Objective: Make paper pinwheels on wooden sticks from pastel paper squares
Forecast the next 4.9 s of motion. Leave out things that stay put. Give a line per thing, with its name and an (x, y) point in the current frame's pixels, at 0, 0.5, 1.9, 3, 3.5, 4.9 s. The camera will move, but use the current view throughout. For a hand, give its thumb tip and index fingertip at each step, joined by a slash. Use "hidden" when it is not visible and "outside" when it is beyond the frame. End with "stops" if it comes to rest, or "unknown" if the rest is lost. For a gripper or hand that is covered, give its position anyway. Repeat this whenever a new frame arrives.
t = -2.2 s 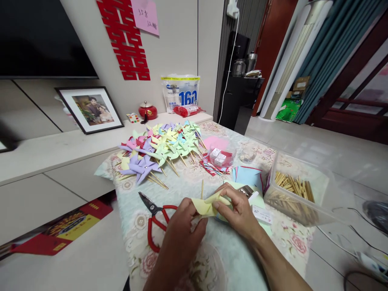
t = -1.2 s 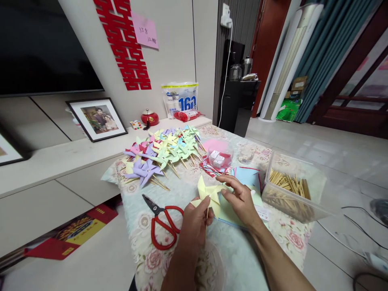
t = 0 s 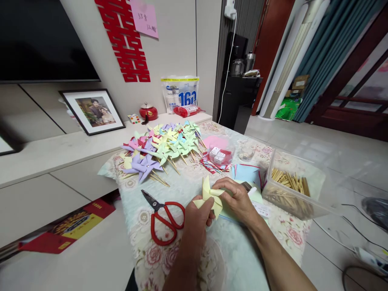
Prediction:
yellow paper pinwheel on a stick: (210, 198) (209, 197) (199, 193) (194, 182) (195, 182) (189, 182)
left hand: (214, 197)/(211, 202) (213, 197)/(209, 202) (204, 191)/(200, 192) (188, 187)/(186, 185) (197, 191)/(192, 191) (176, 190)/(172, 178)
right hand: (217, 190)/(212, 191) (220, 191)/(212, 189) (218, 189)/(216, 185) (197, 220)/(203, 222) (197, 220)/(203, 222) (204, 207)/(207, 214)

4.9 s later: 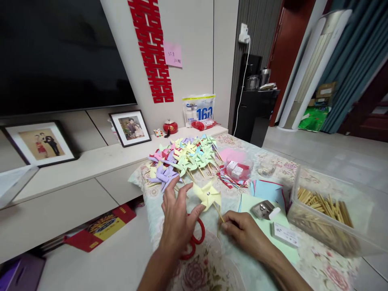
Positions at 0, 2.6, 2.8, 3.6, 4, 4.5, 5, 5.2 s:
right hand: (223, 223)/(226, 231) (216, 154)/(219, 152) (214, 147)/(216, 145) (273, 183)/(270, 185) (261, 183)/(262, 181) (263, 183)/(264, 181) (265, 183)/(265, 180) (266, 184)/(267, 181)

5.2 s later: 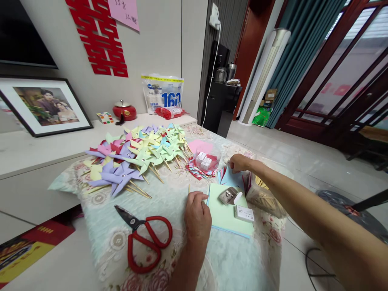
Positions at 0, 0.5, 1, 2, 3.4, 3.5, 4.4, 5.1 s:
light blue paper square: (231, 176) (231, 174) (208, 187) (203, 265) (202, 252) (202, 251) (201, 249) (200, 254)
left hand: (200, 203)/(208, 198) (199, 203)/(207, 197) (179, 201)/(179, 190) (191, 285)/(200, 280) (189, 263)/(187, 265) (190, 260)/(187, 263) (198, 290)/(202, 269) (192, 288)/(192, 266)
right hand: (231, 172)/(231, 170) (236, 167)/(236, 167) (215, 183)/(223, 187) (222, 257)/(210, 259) (211, 266)/(213, 270) (212, 259)/(210, 260) (214, 284)/(201, 268) (220, 273)/(213, 253)

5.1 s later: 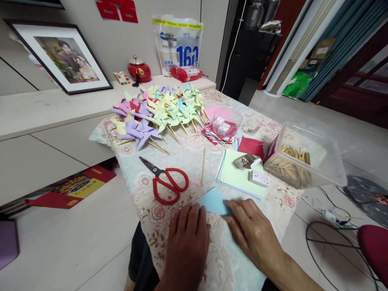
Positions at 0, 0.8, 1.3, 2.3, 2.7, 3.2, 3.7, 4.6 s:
light blue paper square: (212, 202) (213, 198) (216, 199) (212, 206) (205, 202) (207, 203) (207, 203) (197, 198)
left hand: (204, 222)/(205, 209) (203, 208)/(208, 203) (205, 210)/(210, 209) (204, 208)/(208, 210) (203, 216)/(208, 212) (200, 230)/(207, 214) (198, 231)/(208, 215) (182, 226)/(177, 202)
right hand: (229, 217)/(224, 203) (226, 204)/(222, 197) (227, 208)/(218, 207) (225, 210)/(216, 204) (216, 213)/(210, 212) (218, 226)/(208, 214) (221, 226)/(210, 214) (215, 201)/(201, 194)

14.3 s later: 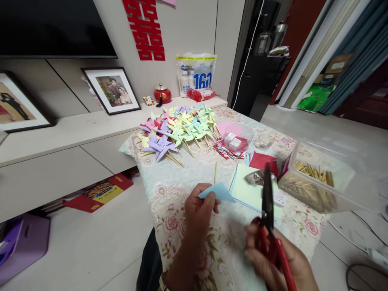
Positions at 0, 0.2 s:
light blue paper square: (217, 192) (228, 199)
red-handled scissors: (269, 226) (269, 201)
left hand: (215, 191)/(216, 193) (226, 201)/(229, 203)
right hand: (247, 251)/(245, 235) (246, 209)/(247, 196)

